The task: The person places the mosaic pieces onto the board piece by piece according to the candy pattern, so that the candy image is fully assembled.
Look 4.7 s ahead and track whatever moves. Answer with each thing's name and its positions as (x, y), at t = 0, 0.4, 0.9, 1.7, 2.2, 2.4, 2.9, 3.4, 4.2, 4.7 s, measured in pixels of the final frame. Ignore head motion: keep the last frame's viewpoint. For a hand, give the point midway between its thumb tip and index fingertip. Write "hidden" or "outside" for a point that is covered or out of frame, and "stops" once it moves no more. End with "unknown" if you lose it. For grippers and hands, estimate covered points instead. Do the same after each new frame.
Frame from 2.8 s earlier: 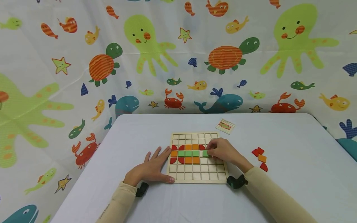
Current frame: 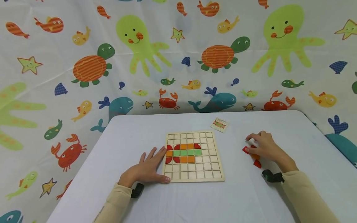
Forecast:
red quarter-circle tile: (245, 149) (240, 150) (236, 150) (221, 158) (208, 160) (205, 159) (199, 158) stops
right hand: (245, 147) (238, 150) (232, 154) (217, 157) (206, 159) (204, 158) (198, 157) stops

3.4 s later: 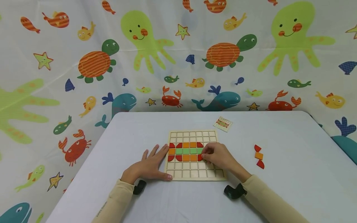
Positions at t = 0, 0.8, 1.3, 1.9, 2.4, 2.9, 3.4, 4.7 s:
right hand: (200, 157) (199, 157) (199, 155) (217, 141) (224, 139) (230, 138) (243, 139) (252, 147)

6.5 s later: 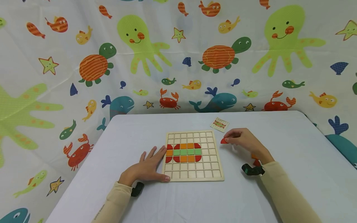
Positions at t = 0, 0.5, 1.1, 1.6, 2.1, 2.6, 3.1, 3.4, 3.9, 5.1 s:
red quarter-circle tile: (224, 141) (215, 140) (207, 143) (205, 146) stops
right hand: (222, 139) (214, 138) (205, 142) (203, 143) (203, 144) (202, 145) (203, 144) (209, 141) (222, 140) (249, 151)

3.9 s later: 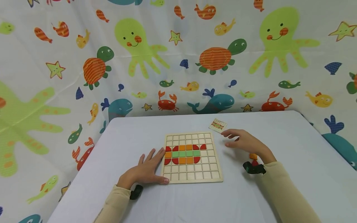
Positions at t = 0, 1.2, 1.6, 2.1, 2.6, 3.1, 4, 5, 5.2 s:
orange square tile: (253, 156) (249, 151) (246, 150) (246, 148) (239, 146) (227, 146) (210, 148) (204, 152) (204, 152)
right hand: (220, 140) (247, 152) (244, 151) (242, 149) (235, 144) (225, 144) (208, 146) (202, 151) (202, 150)

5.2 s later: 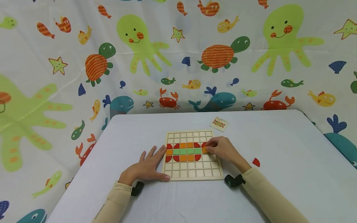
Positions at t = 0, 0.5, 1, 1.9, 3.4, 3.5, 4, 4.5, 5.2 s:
right hand: (203, 149) (204, 149) (203, 149) (207, 140) (253, 164) stops

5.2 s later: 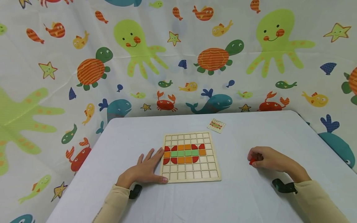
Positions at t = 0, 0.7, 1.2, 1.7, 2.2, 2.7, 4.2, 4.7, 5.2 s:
red quarter-circle tile: (253, 161) (250, 159) (249, 159) (227, 175) (227, 175) (226, 168) (215, 154) (204, 153) (202, 157)
right hand: (248, 165) (245, 162) (243, 158) (236, 163) (223, 177) (224, 170) (212, 154) (202, 152) (200, 156)

